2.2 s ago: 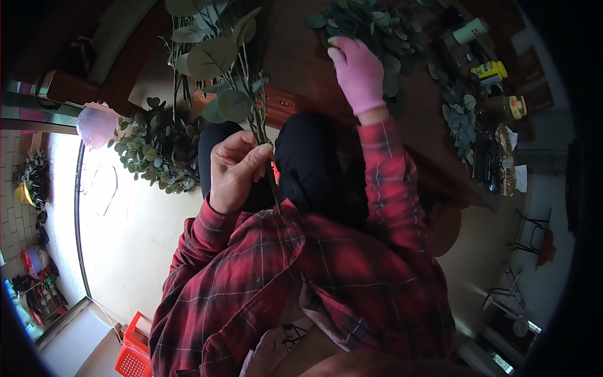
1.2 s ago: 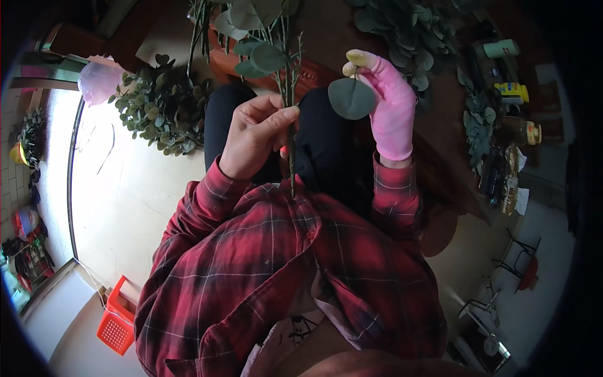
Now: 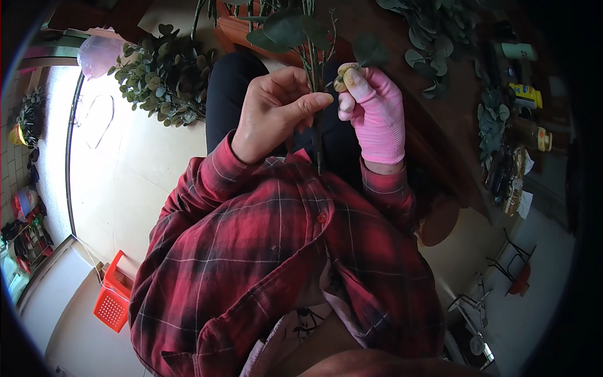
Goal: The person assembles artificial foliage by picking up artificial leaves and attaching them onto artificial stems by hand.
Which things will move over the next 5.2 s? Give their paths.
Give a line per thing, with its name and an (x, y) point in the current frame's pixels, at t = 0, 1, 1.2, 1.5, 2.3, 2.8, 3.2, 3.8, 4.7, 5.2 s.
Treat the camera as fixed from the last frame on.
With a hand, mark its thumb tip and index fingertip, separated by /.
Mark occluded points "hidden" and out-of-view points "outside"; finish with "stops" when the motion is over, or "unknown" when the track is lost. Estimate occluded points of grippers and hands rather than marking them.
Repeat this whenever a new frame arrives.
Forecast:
leafy artificial eucalyptus branch: (309, 47) (314, 53) (315, 55) (319, 57) (318, 60) (322, 61) (324, 62) (320, 61) stops
single round green leaf: (370, 51) (364, 60) (362, 61) (360, 63) (364, 65) (363, 69) (360, 69) (362, 68) (360, 71) (357, 72)
left hand: (327, 97)/(315, 101) (325, 100)/(320, 101) (325, 101)/(322, 102) (327, 103)/(324, 103) (326, 101)/(325, 104) (333, 104)/(330, 106) (330, 108)/(334, 104) (324, 105)/(325, 107) stops
right hand: (353, 73)/(342, 73) (337, 80)/(335, 83) (333, 83)/(332, 84) (337, 84)/(334, 87) (339, 83)/(336, 88) (337, 89)/(336, 93) (335, 92)/(334, 96) (340, 90)/(338, 92) (336, 90)/(336, 95) (331, 93)/(334, 98)

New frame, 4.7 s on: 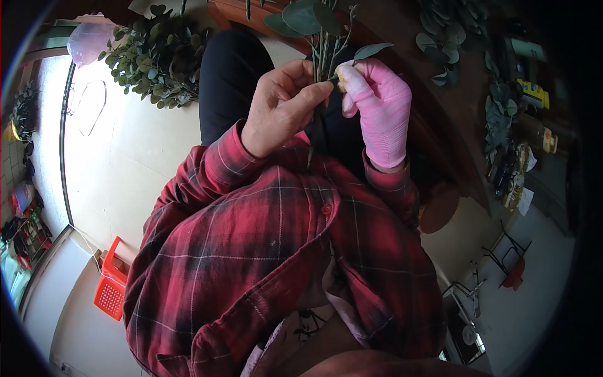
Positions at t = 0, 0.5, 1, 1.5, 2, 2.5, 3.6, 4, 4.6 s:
leafy artificial eucalyptus branch: (322, 40) (324, 41) (328, 42) (332, 43) (333, 45) (332, 12) (172, 64) hidden hidden
single round green leaf: (372, 51) (368, 52) (371, 52) (376, 53) (375, 55) (390, 67) hidden hidden hidden
left hand: (326, 86)/(326, 89) (328, 88)/(330, 89) (331, 88)/(334, 88) (334, 89)/(335, 92) (335, 91)/(335, 96) (323, 104)/(318, 100) (194, 70)/(199, 78) (179, 55)/(180, 54) (179, 46)/(184, 41)
right hand: (344, 71)/(344, 76) (338, 74)/(341, 79) (351, 72)/(344, 77) (346, 75)/(345, 79) (343, 77)/(342, 83) (349, 87)/(345, 80) (316, 72)/(313, 69) (319, 17)/(321, 10) outside

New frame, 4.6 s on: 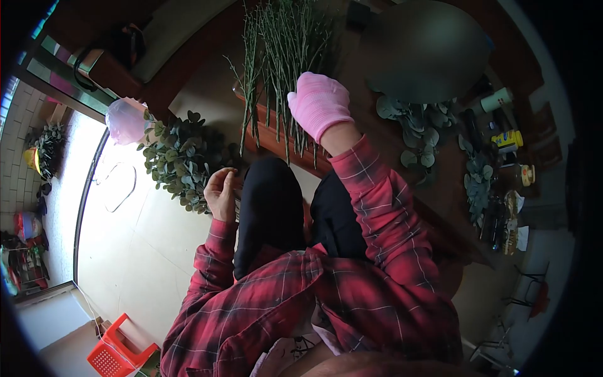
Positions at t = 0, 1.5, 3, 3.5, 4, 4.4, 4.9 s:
bare green branched stem: hidden (250, 93) (244, 150) (245, 156) (302, 173) (315, 179) (322, 161)
left hand: (230, 172)/(232, 168) (246, 119)/(253, 119) (206, 132)/(232, 119) (254, 154)/(258, 145) (313, 183)/(311, 172) (326, 198)/(319, 183) (324, 120)/(323, 98)
right hand: (291, 95)/(308, 94) (248, 144)/(268, 131) (300, 221)/(297, 206) (320, 212)/(322, 202) (339, 170)/(348, 152) (325, 162)/(322, 155) (324, 178)/(321, 172)

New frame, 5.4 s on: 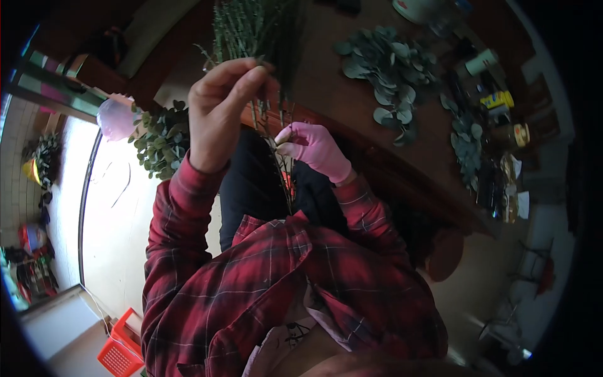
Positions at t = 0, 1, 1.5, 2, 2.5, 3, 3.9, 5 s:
bare green branched stem: (270, 132) (340, 166) (328, 164) (327, 157) (315, 161) (325, 166) (311, 166) (305, 174)
two-leaf green sprig: hidden hidden (438, 98) (374, 98) (349, 112) (356, 139) (334, 123) (321, 105)
left hand: (257, 75)/(266, 67) (296, 162)/(301, 155) (292, 120)/(303, 115) (340, 131)/(346, 132) (329, 131)/(336, 125) (334, 150)/(340, 144) (323, 140)/(327, 135) (300, 125)/(311, 132)
right hand: (280, 149)/(280, 144) (415, 100)/(421, 109) (432, 102)/(432, 99) (378, 110)/(374, 101) (348, 121)/(345, 111) (349, 140)/(348, 130) (342, 136)/(339, 121) (338, 121)/(334, 116)

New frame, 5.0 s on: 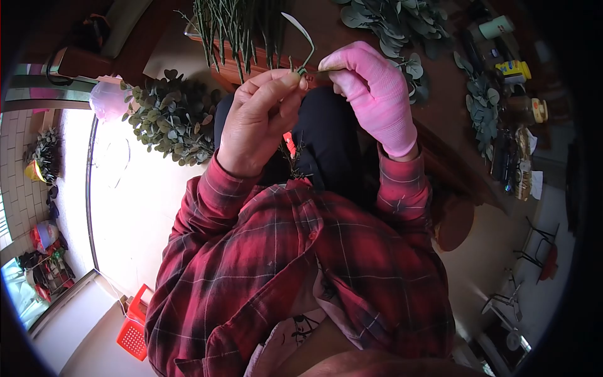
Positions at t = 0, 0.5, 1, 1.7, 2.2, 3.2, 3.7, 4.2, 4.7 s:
bare green branched stem: (296, 137) (293, 138) (298, 139) (298, 142) (295, 147) (305, 139) (304, 129) stops
two-leaf green sprig: (312, 52) (318, 65) (329, 72) (341, 48) (331, 52) (321, 67) (321, 58) (323, 66) (319, 66)
left hand: (286, 77)/(300, 85) (293, 88)/(304, 92) (308, 103)/(317, 99) (311, 100)/(325, 108) (315, 102)/(325, 117) (317, 118)/(316, 108) (309, 110)/(307, 100) (313, 114)/(309, 104) (312, 114)/(310, 107)
right hand: (335, 71)/(329, 65) (360, 69)/(361, 64) (333, 98)/(323, 93) (341, 65)/(335, 76) (335, 70)/(329, 80) (326, 82)/(328, 94) (325, 77)/(323, 86) (325, 86)/(323, 92) (331, 84)/(317, 85)

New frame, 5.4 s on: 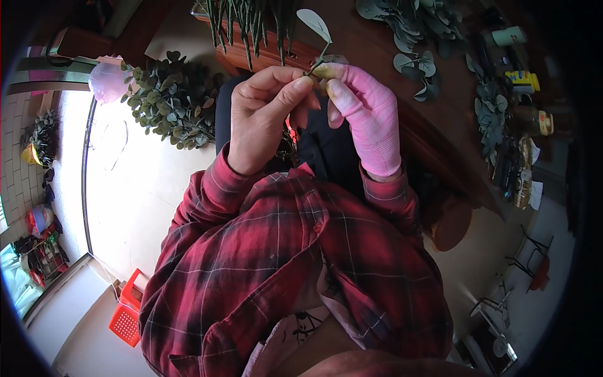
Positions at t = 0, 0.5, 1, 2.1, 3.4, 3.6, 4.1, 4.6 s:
bare green branched stem: (294, 127) (297, 130) (296, 134) (298, 138) (319, 86) stops
two-leaf green sprig: (323, 49) (329, 50) (332, 48) (338, 52) (336, 54) (336, 54) stops
left hand: (302, 82)/(309, 83) (307, 86)/(314, 87) (312, 89)/(318, 88) (317, 92)/(323, 91) (318, 94)/(324, 89) (318, 94)/(324, 89) (322, 95)/(328, 89) (322, 99)/(326, 94)
right hand: (332, 84)/(320, 71) (340, 70)/(321, 68) (331, 67)/(327, 73) (335, 73)/(327, 76) (332, 74)/(326, 73) (327, 74)/(329, 79) (328, 76)/(328, 77) (329, 80)/(328, 81)

